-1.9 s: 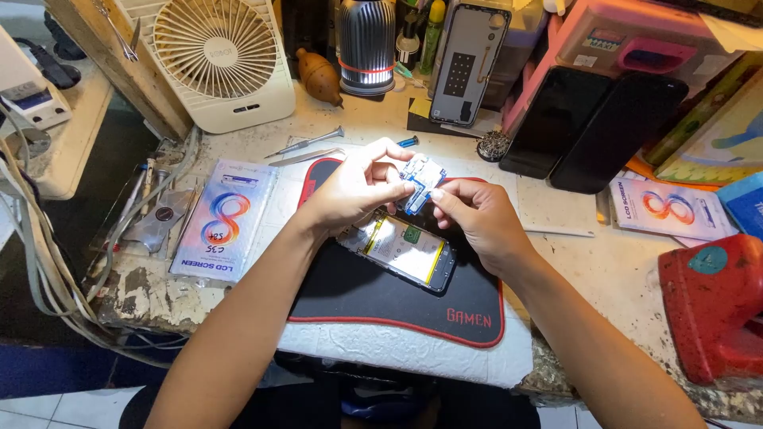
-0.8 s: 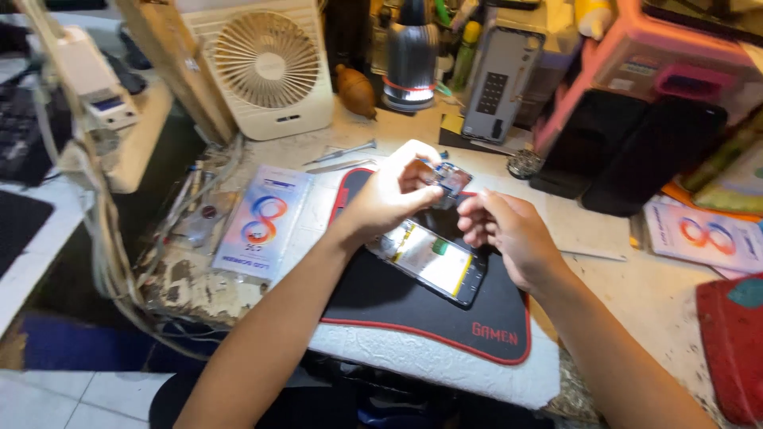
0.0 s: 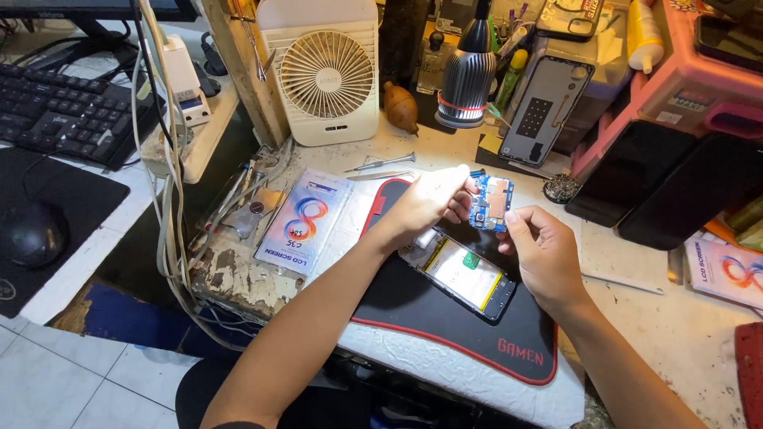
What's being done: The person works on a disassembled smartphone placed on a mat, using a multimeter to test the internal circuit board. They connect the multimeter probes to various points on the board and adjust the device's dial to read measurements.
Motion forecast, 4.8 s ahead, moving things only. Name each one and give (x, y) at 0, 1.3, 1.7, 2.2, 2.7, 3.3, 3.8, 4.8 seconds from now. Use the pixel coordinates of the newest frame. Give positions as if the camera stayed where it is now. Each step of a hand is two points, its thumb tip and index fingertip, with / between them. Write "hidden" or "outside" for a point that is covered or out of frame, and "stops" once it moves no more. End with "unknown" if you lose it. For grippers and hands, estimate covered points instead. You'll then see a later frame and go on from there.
blue phone circuit board: (491, 201) (486, 213) (486, 214) (490, 214) (485, 219) (487, 224) (484, 221) (482, 210)
left hand: (462, 170)/(477, 193) (485, 209)/(481, 217) (485, 210)/(483, 219) (475, 188)/(483, 206) (487, 214)/(487, 218) (481, 217)/(482, 225) (490, 214)/(488, 222) (491, 214)/(497, 204)
right hand: (511, 215)/(500, 227) (512, 217)/(500, 221) (511, 217)/(499, 223) (513, 217)/(502, 222) (508, 220)/(496, 228) (505, 230)/(498, 238) (504, 225)/(495, 235) (504, 216)/(501, 220)

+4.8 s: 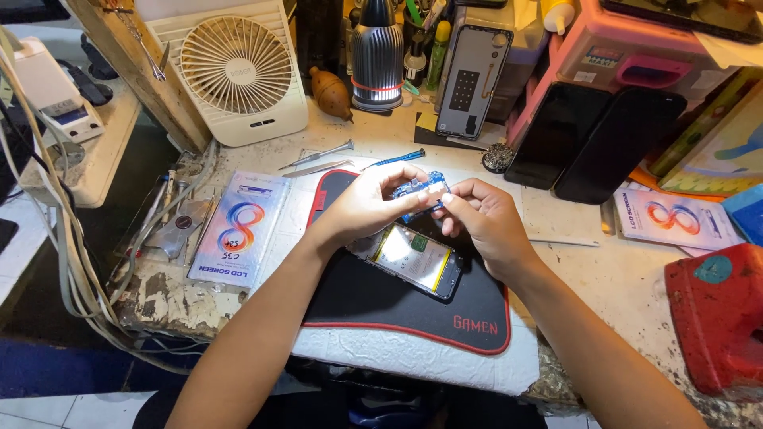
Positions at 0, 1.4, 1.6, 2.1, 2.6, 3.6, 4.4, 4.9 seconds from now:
blue phone circuit board: (421, 192) (423, 259) (421, 264) stops
red tape dispenser: (720, 317) (720, 317) (720, 317) (728, 328) outside (662, 336) stops
white LCD screen packs: (674, 218) (674, 218) (674, 218) (674, 218) (674, 218) (678, 224) (659, 218) (665, 202)
left hand: (428, 195)/(434, 184) (431, 264)/(436, 244) (434, 246)/(439, 231) (426, 227)/(427, 224) (414, 222)/(419, 221) (412, 217)/(414, 216) (413, 217)/(419, 213) (414, 216)/(414, 216)
right hand: (443, 195)/(441, 199) (506, 177)/(489, 194) (630, 237)/(601, 226) (733, 376)/outside outside (727, 254)/(738, 225) (660, 243)/(688, 224) (719, 230)/(701, 212)

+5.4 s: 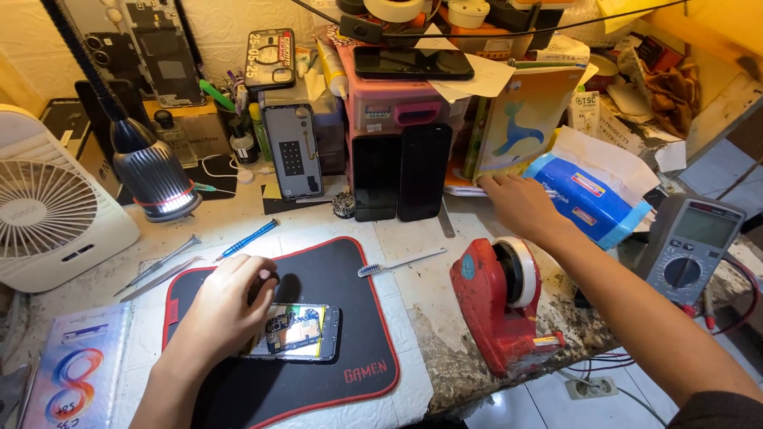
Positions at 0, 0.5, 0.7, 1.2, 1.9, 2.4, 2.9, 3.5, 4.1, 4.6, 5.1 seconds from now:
white LCD screen packs: (471, 191) (467, 185) (463, 183) (461, 187) (496, 220) (496, 220) (496, 220) (496, 220) (496, 220) (488, 223) (496, 226)
flat orange box: (460, 181) hidden hidden hidden (457, 178) (467, 173) (477, 168) (509, 124) (503, 208) (489, 207) (496, 212)
right hand: (500, 196)/(483, 185) (487, 192)/(474, 178) (480, 188)/(472, 173) (479, 191)/(477, 192) (467, 192)/(477, 187) (468, 183)/(468, 175) (493, 163)/(493, 170) (525, 101)/(529, 108) (509, 229)/(491, 193) (495, 244)/(480, 188) (505, 222)/(514, 205)

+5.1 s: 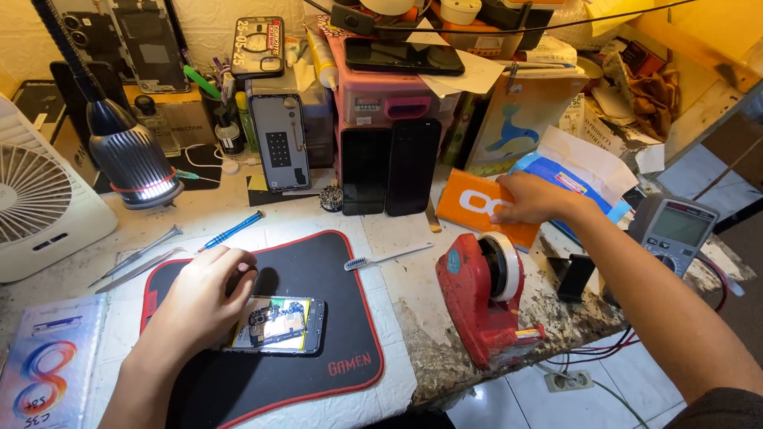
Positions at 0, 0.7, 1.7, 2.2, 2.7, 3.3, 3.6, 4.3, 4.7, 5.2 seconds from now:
red tape dispenser: (483, 297) (483, 297) (483, 297) (483, 297) (483, 297) (483, 297) (483, 297) (480, 292) (489, 198) (478, 200)
white LCD screen packs: (483, 222) (485, 177) (568, 110) (607, 78) (637, 20) (628, 49) stops
flat orange box: (483, 207) (481, 199) (577, 117) (605, 89) (632, 25) (616, 53) stops
right hand: (491, 218)/(501, 201) (502, 220)/(501, 186) (590, 141)/(596, 129) (627, 101)/(631, 94) (623, 89)/(683, 13) (569, 138)/(575, 139) (546, 166)/(563, 148) (504, 344)/(501, 320) (506, 230)/(506, 211) (493, 229)/(489, 219)

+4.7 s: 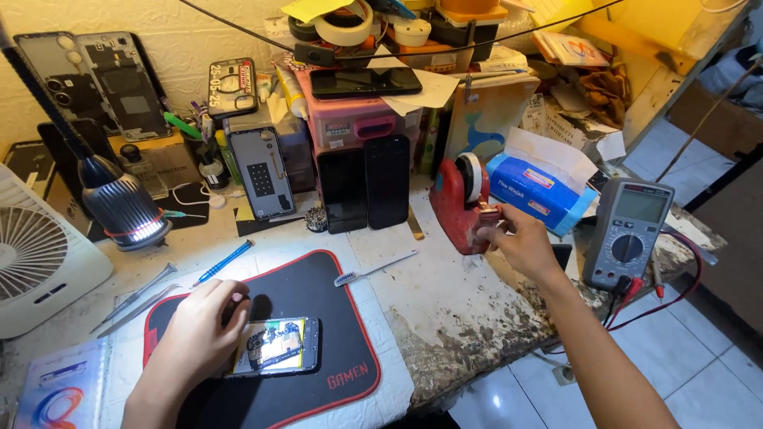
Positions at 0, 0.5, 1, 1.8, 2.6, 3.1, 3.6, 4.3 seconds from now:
red tape dispenser: (464, 203) (454, 205) (441, 199) stops
small black phone stand: (559, 256) (559, 256) (559, 256) (530, 269) (196, 245) (171, 237) (178, 242) (178, 242)
left hand: (247, 305)/(245, 305) (246, 305)/(245, 305) (244, 308)/(241, 304) (239, 303)/(238, 298) (193, 291)/(193, 298) (187, 293)/(189, 300) (203, 293)/(206, 296) (207, 300)/(207, 304)
right hand: (482, 230)/(480, 213) (469, 231)/(465, 222) (449, 226)/(448, 208) (521, 260)/(525, 250) (160, 237)/(187, 228) (158, 241)/(189, 224) (635, 209)/(633, 197) (665, 214)/(627, 209)

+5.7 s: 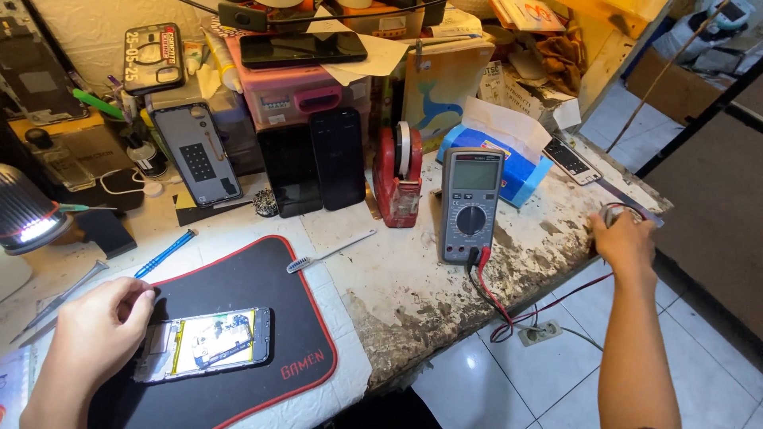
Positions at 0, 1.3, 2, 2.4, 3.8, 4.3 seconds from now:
grey digital multimeter: (471, 206) (471, 207) (471, 206) (470, 208) (449, 221) (449, 221)
red and black multimeter probes: (610, 218) (488, 243) (484, 243) (488, 240) outside outside
left hand: (148, 298)/(151, 301) (149, 299)/(152, 302) (145, 300)/(149, 306) (146, 300)/(149, 305) outside outside
right hand: (594, 210)/(619, 222) (464, 238)/(473, 216) (466, 235)/(475, 216) (491, 235)/(468, 220) unknown

